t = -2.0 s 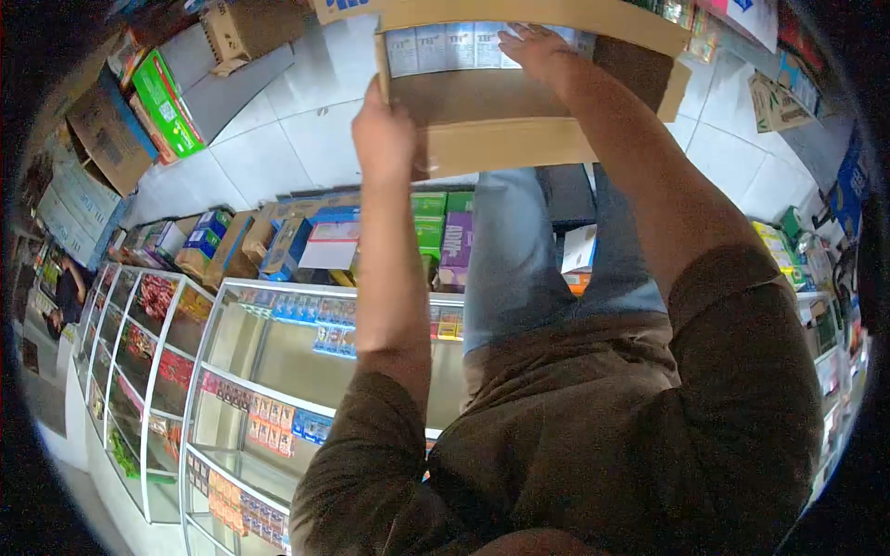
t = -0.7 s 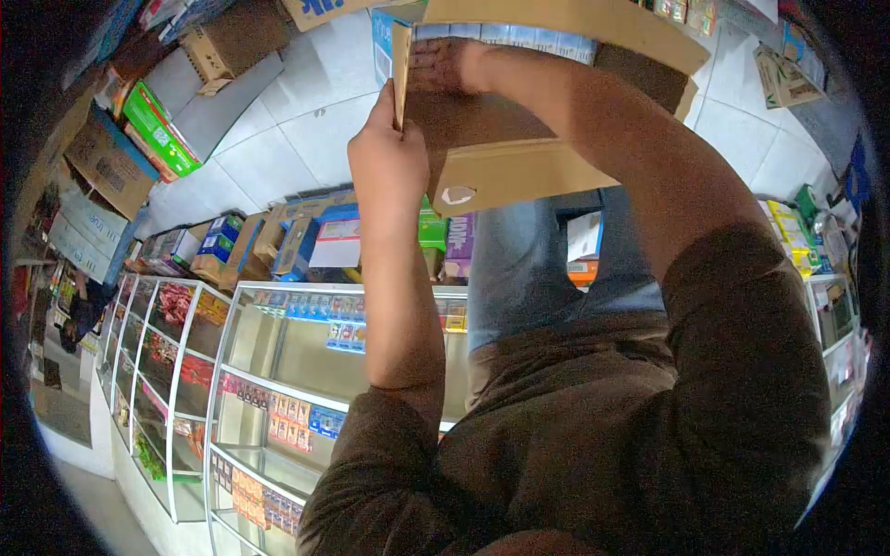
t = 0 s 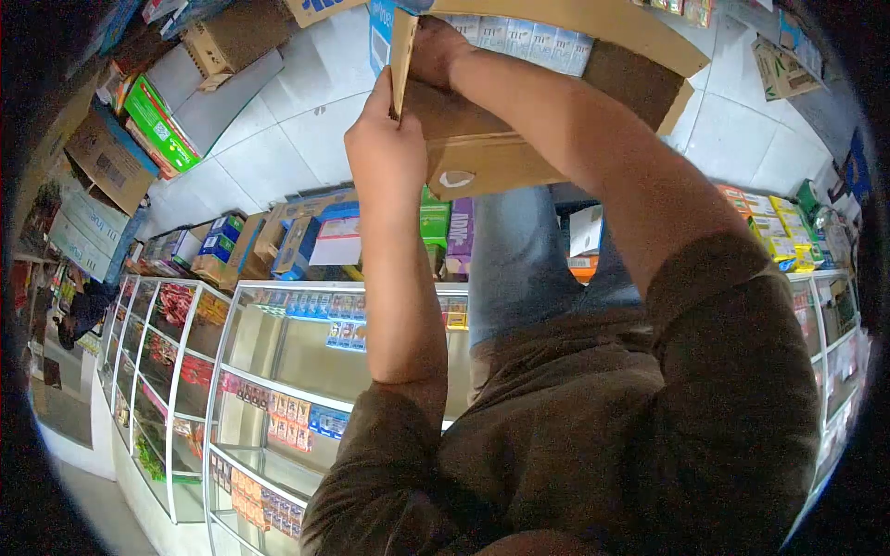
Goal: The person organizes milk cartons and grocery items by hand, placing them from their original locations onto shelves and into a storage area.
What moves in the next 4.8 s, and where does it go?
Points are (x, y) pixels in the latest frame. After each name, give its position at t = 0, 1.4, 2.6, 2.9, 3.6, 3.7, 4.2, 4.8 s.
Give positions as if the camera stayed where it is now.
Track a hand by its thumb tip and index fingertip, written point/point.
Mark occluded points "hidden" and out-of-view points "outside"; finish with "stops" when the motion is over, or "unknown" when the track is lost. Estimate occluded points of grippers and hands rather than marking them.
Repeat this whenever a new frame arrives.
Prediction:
light blue and white TH true milk cardboard box: (535, 90) (558, 61) (578, 60) (586, 62) (625, 152) (624, 151) (654, 142) (664, 108)
shrink-wrapped pack of small milk cartons: (459, 33) (827, 117) hidden hidden hidden hidden hidden hidden
shrink-wrapped pack of small milk cartons: (545, 46) (545, 46) (545, 46) (545, 46) (547, 111) (562, 114) (666, 150) (839, 183)
left hand: (405, 112)/(386, 70) (407, 106)/(389, 69) (429, 98)/(412, 57) (442, 100)/(424, 59) (457, 197)/(435, 131) (476, 194)/(445, 134) (506, 169)/(474, 117) (560, 154)/(525, 110)

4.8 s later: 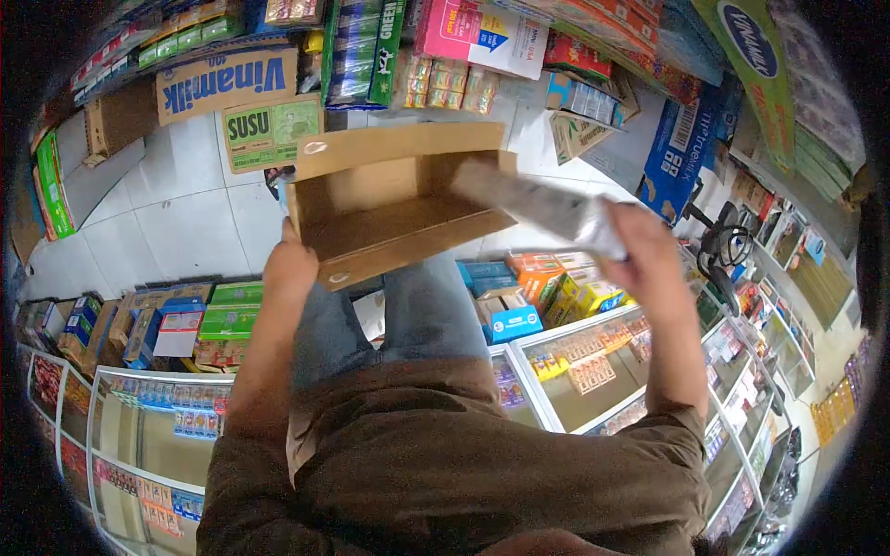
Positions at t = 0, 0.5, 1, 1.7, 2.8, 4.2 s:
light blue and white TH true milk cardboard box: (396, 199) (381, 199) (371, 195) (384, 266) (724, 346) (649, 376)
shrink-wrapped pack of small milk cartons: (540, 206) (682, 85) (686, 65) (708, 94) hidden hidden
left hand: (305, 250)/(283, 218) (289, 251)/(267, 222) (278, 255)/(256, 227) (216, 314)/(206, 257) (450, 395)/(454, 381) (614, 415)/(618, 395)
right hand: (600, 258)/(601, 200) (704, 114)/(696, 79) (672, 86)/(705, 71) (568, 278)/(554, 254) (758, 376)/(774, 338) (643, 367)/(652, 367)

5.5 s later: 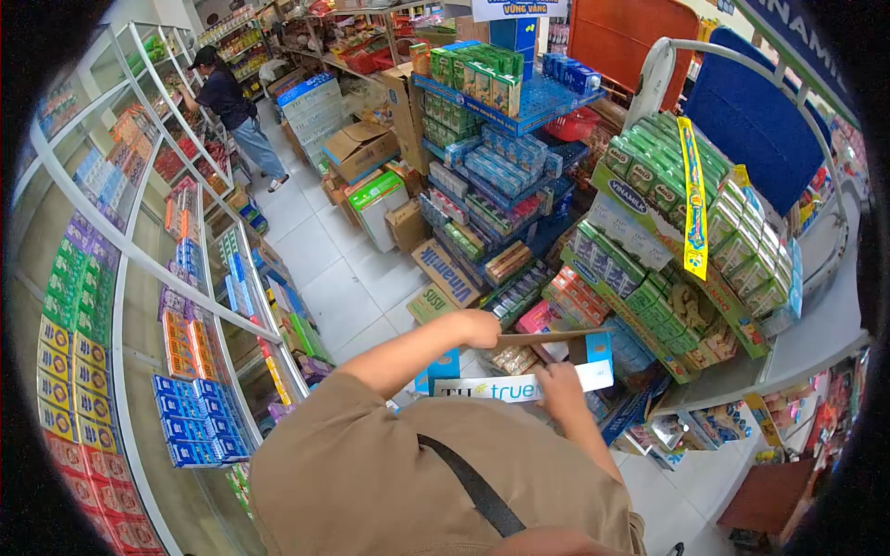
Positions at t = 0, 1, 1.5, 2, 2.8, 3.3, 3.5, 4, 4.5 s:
light blue and white TH true milk cardboard box: (515, 370) (518, 365) (529, 356) (548, 345) (511, 369) (521, 377) (512, 379) (543, 376) (551, 362)
left hand: (488, 343)/(487, 343) (450, 342)/(451, 342) (468, 327)/(470, 327) (500, 335)/(521, 294) (486, 327)/(494, 324) (459, 330)/(468, 310) (433, 344)/(426, 324) (442, 333)/(454, 325) (499, 340)/(507, 334)
right hand: (539, 401)/(542, 374) (552, 409)/(553, 406) (564, 402)/(563, 399) (568, 393)/(566, 388) (563, 385)/(592, 363) (580, 416)/(578, 401) (573, 418)/(570, 403) (626, 418)/(629, 402) (560, 405)/(569, 383)

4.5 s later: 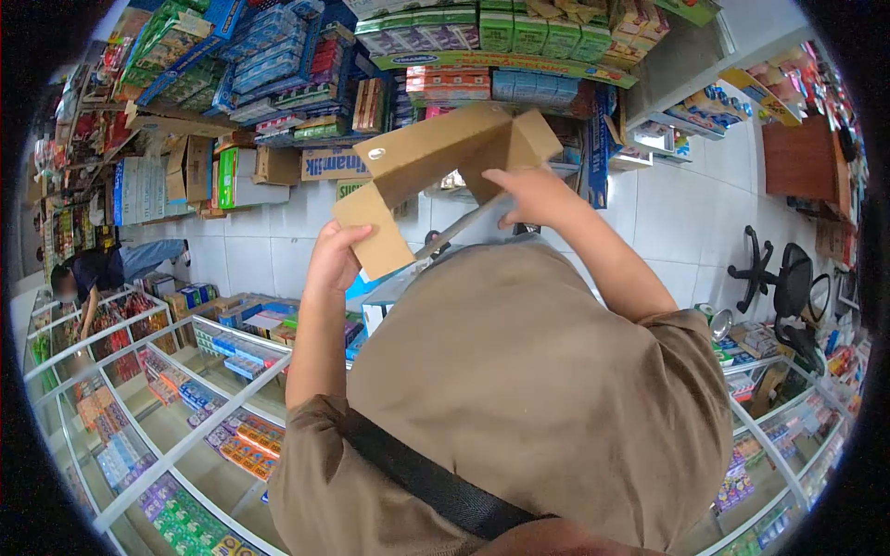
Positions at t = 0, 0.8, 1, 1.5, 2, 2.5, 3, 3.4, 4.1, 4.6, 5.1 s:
light blue and white TH true milk cardboard box: (445, 188) (434, 214) (438, 206) (420, 207) (414, 188) (412, 163) (415, 147) (416, 156) (400, 219) (434, 233) (429, 223)
left hand: (365, 227)/(372, 209) (385, 278)/(351, 198) (385, 264)/(351, 240) (319, 224)/(301, 226) (340, 203)/(309, 202) (320, 182)/(273, 163) (269, 189)/(252, 160) (271, 204)/(277, 176) (374, 243)/(366, 231) (406, 290)/(398, 283) (405, 272)/(394, 269)
right hand: (502, 216)/(491, 185) (539, 224)/(526, 213) (541, 216)/(528, 180) (512, 243)/(491, 175) (516, 196)/(502, 156) (518, 183)/(511, 165) (552, 177)/(544, 157) (542, 177)/(537, 158) (606, 100)/(624, 94) (597, 96)/(611, 97) (597, 103)/(606, 104)

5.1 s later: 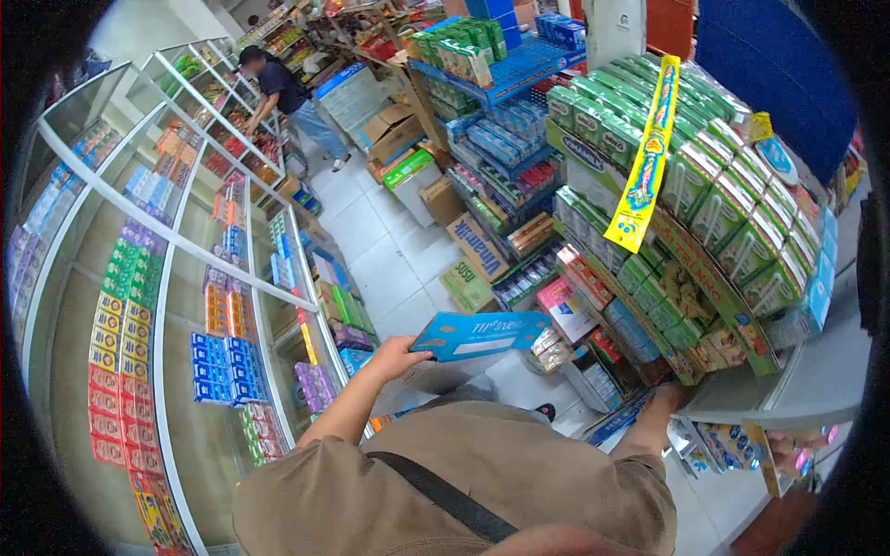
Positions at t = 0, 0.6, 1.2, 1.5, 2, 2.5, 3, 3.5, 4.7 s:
light blue and white TH true milk cardboard box: (473, 347) (478, 328) (492, 364) (497, 448) outside outside outside outside outside
flattened dark blue and white TH box: (622, 418) (557, 460) (489, 516) outside outside outside outside outside outside
flattened bright blue Vinamilk box: hidden (624, 428) (582, 527) outside outside outside outside outside outside
left hand: (429, 355)/(427, 346) (450, 321)/(451, 308) (480, 355)/(487, 343) (484, 435)/(493, 425) outside outside outside outside (564, 515)/(604, 509)
right hand: (664, 381)/(670, 387) (587, 457)/(606, 456) outside outside outside outside outside outside outside

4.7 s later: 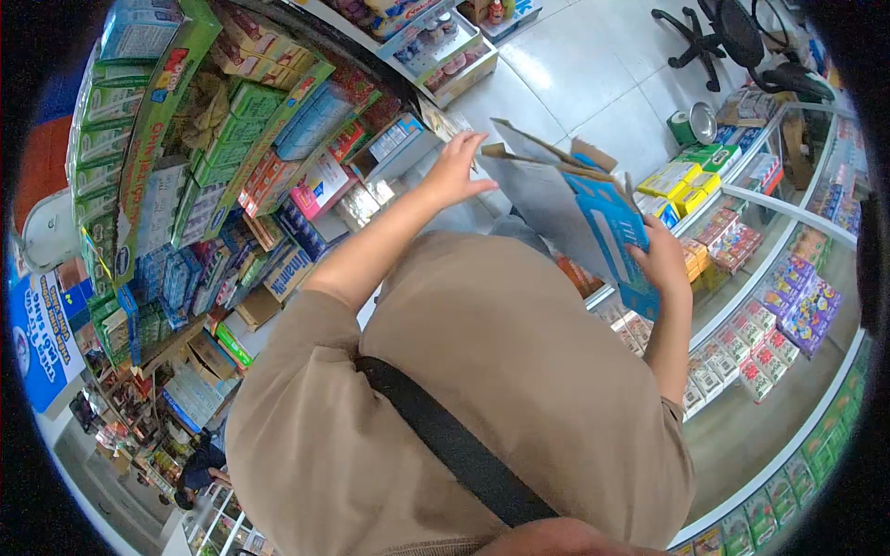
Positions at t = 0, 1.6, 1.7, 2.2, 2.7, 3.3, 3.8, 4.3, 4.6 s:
light blue and white TH true milk cardboard box: (577, 222) (463, 236) (454, 225) (473, 230) (620, 251) (601, 226) (389, 272) (340, 291) (360, 259)
flattened dark blue and white TH box: (563, 170) (427, 225) (420, 217) (497, 224) (625, 229) (597, 206) (384, 251) (328, 281) (348, 249)
flattened bright blue Vinamilk box: (584, 157) (512, 271) (517, 271) (546, 267) (651, 228) (630, 187) (393, 218) (325, 246) (365, 212)
flattened beige printed cardboard: (442, 125) (442, 125) (455, 125) (504, 147) (612, 156) (555, 134) (338, 233) (277, 320) (283, 269)
crumpled olive-yellow cloth: (206, 108) (206, 108) (206, 108) (206, 108) (206, 108) (206, 108) (206, 108) (203, 137) (422, 116)
left hand: (495, 187)/(487, 135) (460, 270)/(474, 263) (454, 257)/(468, 250) (428, 246)/(445, 223) (531, 215)/(552, 184) (518, 257)/(514, 225) (361, 321)/(339, 308) (335, 329)/(316, 321) (338, 301)/(318, 285)
right hand: (632, 250)/(636, 232) (458, 184)/(456, 176) (457, 163)/(467, 159) (537, 161)/(532, 149) (704, 206)/(697, 193) (659, 85)/(640, 80) (365, 108)/(347, 97) (205, 144)/(192, 138) (381, 81)/(394, 81)

